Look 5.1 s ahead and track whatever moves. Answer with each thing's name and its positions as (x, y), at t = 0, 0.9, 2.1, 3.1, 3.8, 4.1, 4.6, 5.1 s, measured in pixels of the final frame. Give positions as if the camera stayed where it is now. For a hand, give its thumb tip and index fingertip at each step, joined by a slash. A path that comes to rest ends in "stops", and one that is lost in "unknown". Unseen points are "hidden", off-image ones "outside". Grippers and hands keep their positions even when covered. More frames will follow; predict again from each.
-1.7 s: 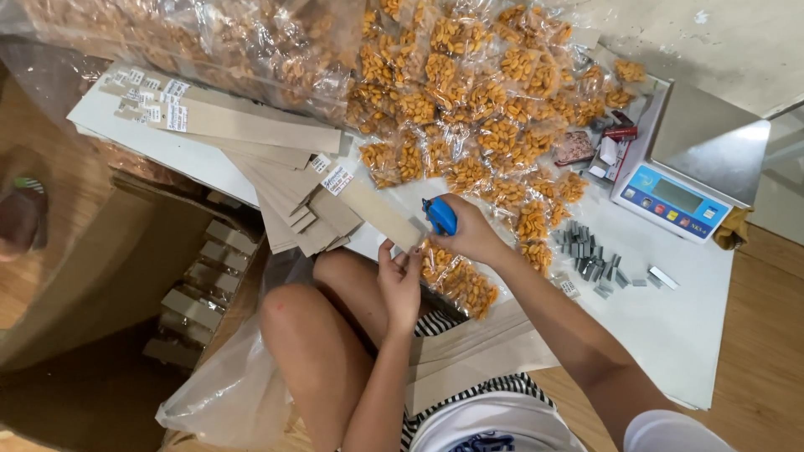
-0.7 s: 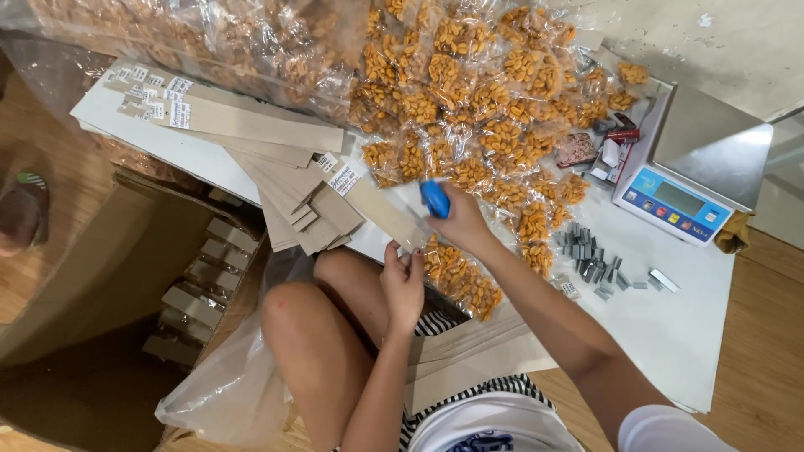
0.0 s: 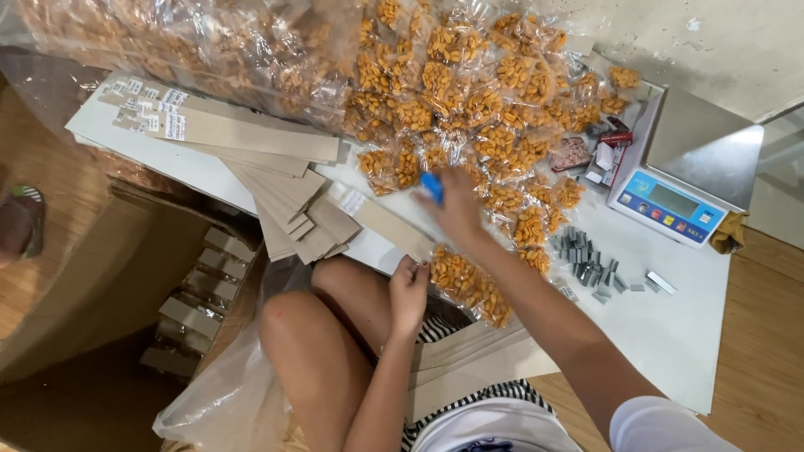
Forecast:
blue stapler: (432, 187) (423, 193) (417, 215) (470, 161) (402, 188) (396, 194) (486, 169) (406, 203)
labeled cardboard strip: (412, 241) (407, 237) (404, 243) (426, 255) (415, 252) (416, 260) (437, 260) (433, 257)
small orange snack packet: (406, 167) (405, 164) (424, 257) hidden hidden hidden hidden hidden
small orange snack packet: hidden hidden (439, 166) (441, 174) (426, 254) hidden hidden hidden
small orange snack packet: hidden hidden hidden hidden (450, 192) (450, 192) (449, 190) (427, 252)
left hand: (419, 270)/(420, 262) (419, 256)/(410, 247) (404, 251)/(392, 241) (410, 256)/(405, 252) (402, 252)/(396, 247) (418, 253)/(402, 253) (390, 246)/(391, 243) (401, 248)/(394, 235)
right hand: (414, 198)/(432, 176) (409, 213)/(416, 187) (410, 241)/(409, 213) (457, 179)/(468, 153) (382, 203)/(391, 185) (375, 189)/(384, 209) (460, 198)/(471, 166) (407, 229)/(394, 199)

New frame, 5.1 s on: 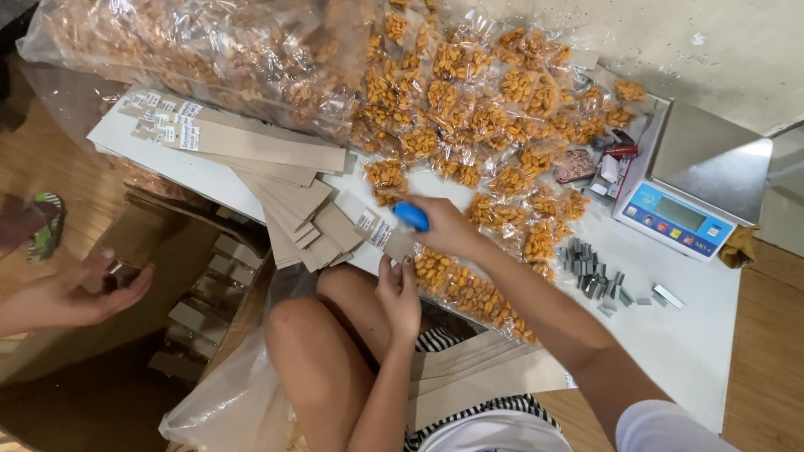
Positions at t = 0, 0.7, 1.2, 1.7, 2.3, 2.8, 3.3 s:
blue stapler: (411, 216) (475, 171) (432, 219) (393, 201) (487, 249) (484, 252) (477, 255)
labeled cardboard strip: (437, 270) (453, 276) (455, 279) (436, 280) (212, 364) (141, 373) (150, 383)
left hand: (406, 261)/(399, 247) (417, 269)/(414, 264) (385, 264)/(396, 253) (412, 265)/(397, 258) (186, 388)/(188, 382) (116, 393)/(118, 398) (198, 421)/(195, 387)
right hand: (411, 241)/(399, 211) (463, 179)/(483, 163) (424, 241)/(419, 216) (375, 196)/(378, 216) (486, 213)/(471, 231) (479, 222)/(465, 241) (473, 226)/(460, 241)

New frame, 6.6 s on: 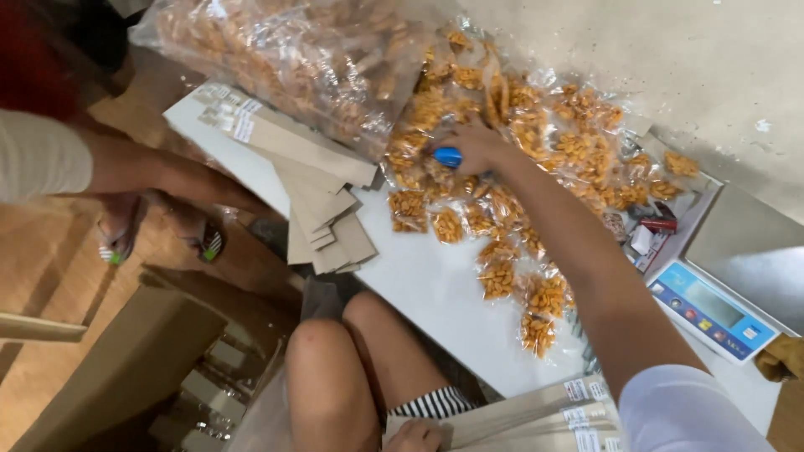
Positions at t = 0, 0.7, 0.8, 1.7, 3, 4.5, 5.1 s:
blue stapler: (447, 156) (553, 239) (512, 271) (481, 287) (483, 273) (516, 284) (469, 250)
labeled cardboard strip: hidden (390, 301) (354, 251) (405, 217) (403, 212) (414, 231) (419, 233)
small orange snack packet: hidden (492, 307) (492, 307) (459, 330) (453, 329) (459, 353) (462, 354)
small orange snack packet: hidden hidden hidden hidden hidden (496, 320) (461, 319)
left hand: (440, 437)/(450, 432) (349, 393)/(347, 389) (365, 351)/(354, 321) (448, 314)/(427, 280) (419, 286)/(423, 270) (424, 290)/(427, 281) (437, 306)/(429, 290)
right hand: (448, 179)/(425, 150) (540, 253)/(542, 227) (494, 280)/(495, 263) (459, 306)/(473, 278) (463, 294)/(474, 263) (492, 312)/(501, 282) (446, 245)/(455, 238)

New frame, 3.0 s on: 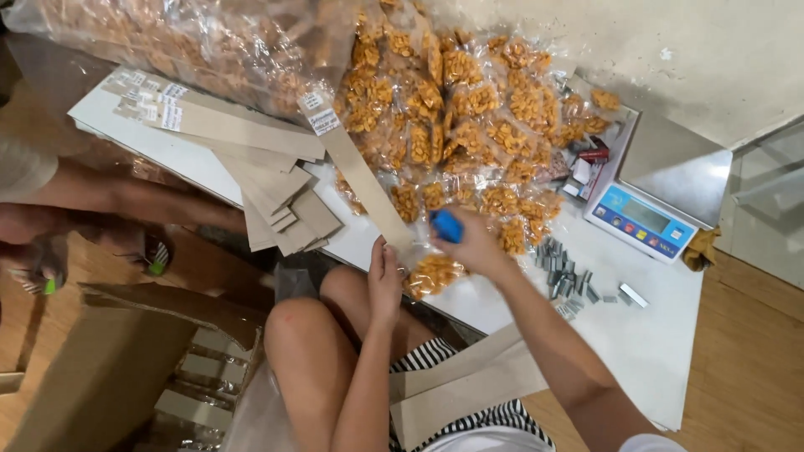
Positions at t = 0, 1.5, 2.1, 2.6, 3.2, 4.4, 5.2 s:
blue stapler: (446, 226) (477, 229) (430, 204) (447, 228) (449, 237) (452, 226) (465, 228)
labeled cardboard strip: (359, 180) (373, 197) (379, 198) (388, 205) (372, 217) (386, 219) (385, 215)
small orange snack packet: (427, 282) (436, 304) (439, 304) (450, 308) (446, 310) (448, 316) hidden
small orange snack packet: hidden (465, 266) (432, 273) (438, 280) (431, 278) (434, 282) hidden
left hand: (388, 250)/(388, 235) (393, 252)/(394, 245) (408, 266)/(398, 252) (411, 271)/(406, 261) (408, 267)/(403, 256) (416, 267)/(408, 253) (382, 256)/(402, 248)
right hand: (430, 249)/(436, 218) (460, 259)/(464, 229) (407, 202)/(415, 196) (426, 236)/(442, 216) (447, 248)/(456, 227) (444, 237)/(462, 223) (440, 255)/(453, 223)

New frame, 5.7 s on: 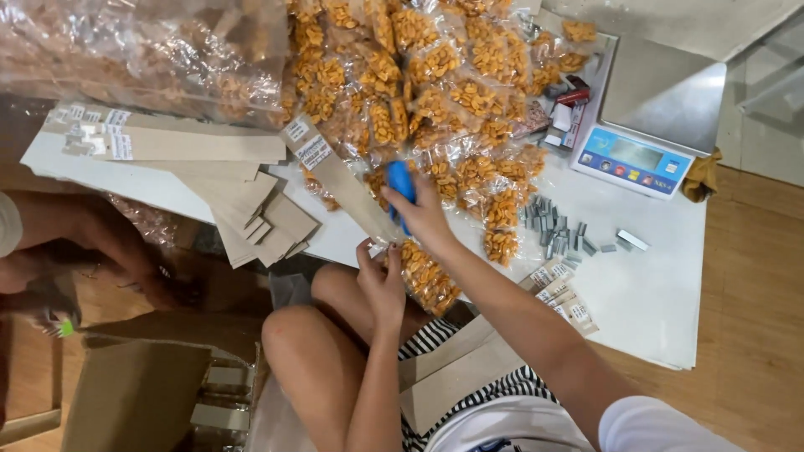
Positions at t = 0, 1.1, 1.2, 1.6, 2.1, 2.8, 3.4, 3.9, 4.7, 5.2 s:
blue stapler: (400, 186) (459, 182) (437, 197) (409, 181) (408, 173) (414, 213) (396, 191) (437, 178) (496, 270) (469, 268)
labeled cardboard strip: (358, 203) (374, 214) (378, 215) (381, 218) (390, 228) (404, 238) (407, 246) (411, 244) (376, 243) (377, 242)
small orange snack packet: hidden (434, 235) (426, 252) (430, 257) (433, 259) hidden hidden hidden hidden hidden
left hand: (392, 250)/(378, 242) (385, 249)/(390, 240) (377, 248)/(393, 236) (405, 249)/(397, 237) (405, 255)/(405, 248) (397, 251)/(395, 238) (413, 252)/(399, 245) (415, 250)/(394, 239) (378, 253)/(360, 242) (379, 254)/(361, 242)
right hand: (384, 189)/(390, 183) (444, 210)/(444, 178) (431, 220)/(422, 191) (388, 202)/(400, 178) (388, 186)/(402, 176) (414, 233)/(400, 208) (380, 190)/(384, 206) (446, 186)/(432, 165) (486, 294)/(475, 272) (465, 285)/(456, 267)

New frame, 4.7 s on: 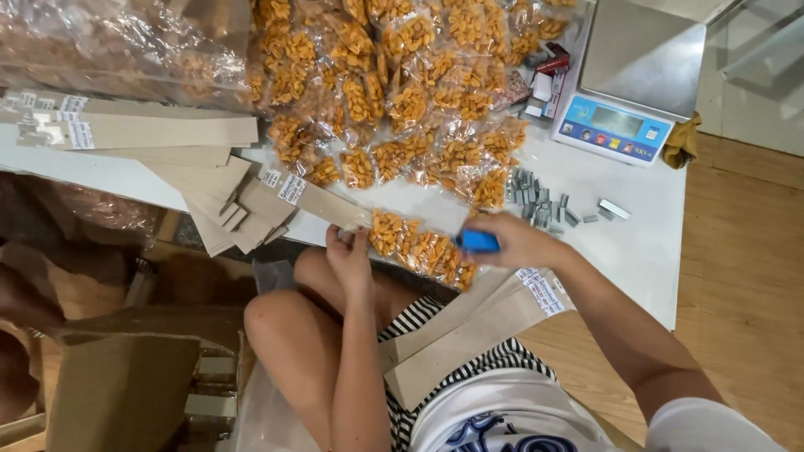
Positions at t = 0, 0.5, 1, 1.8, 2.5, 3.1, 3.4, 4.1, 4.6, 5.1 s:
blue stapler: (477, 241) (451, 241) (425, 231) (383, 188) (364, 170) (411, 151) (416, 165) (433, 174) (357, 184) (360, 163)
labeled cardboard strip: (358, 221) (359, 220) (364, 222) (392, 228) (390, 228) (398, 231) (395, 235) (392, 234) (392, 237) (396, 230)
small orange snack packet: hidden hidden hidden hidden hidden (399, 180) (401, 182) (407, 188) (386, 234) (395, 236)
left hand: (360, 231)/(342, 221) (361, 232)/(342, 221) (370, 229)/(345, 216) (356, 227)/(356, 218) (379, 234)/(364, 227) (380, 227)/(369, 216) (376, 230)/(361, 218) (373, 230)/(355, 215) (360, 229)/(351, 218) (370, 228)/(359, 216)
right hand: (468, 265)/(457, 243) (447, 258)/(438, 240) (424, 248)/(414, 231) (377, 210)/(371, 188) (346, 169)/(355, 190) (405, 169)/(408, 142) (400, 192)/(405, 159) (430, 186)/(423, 167) (363, 207)/(346, 181) (338, 163)/(348, 179)

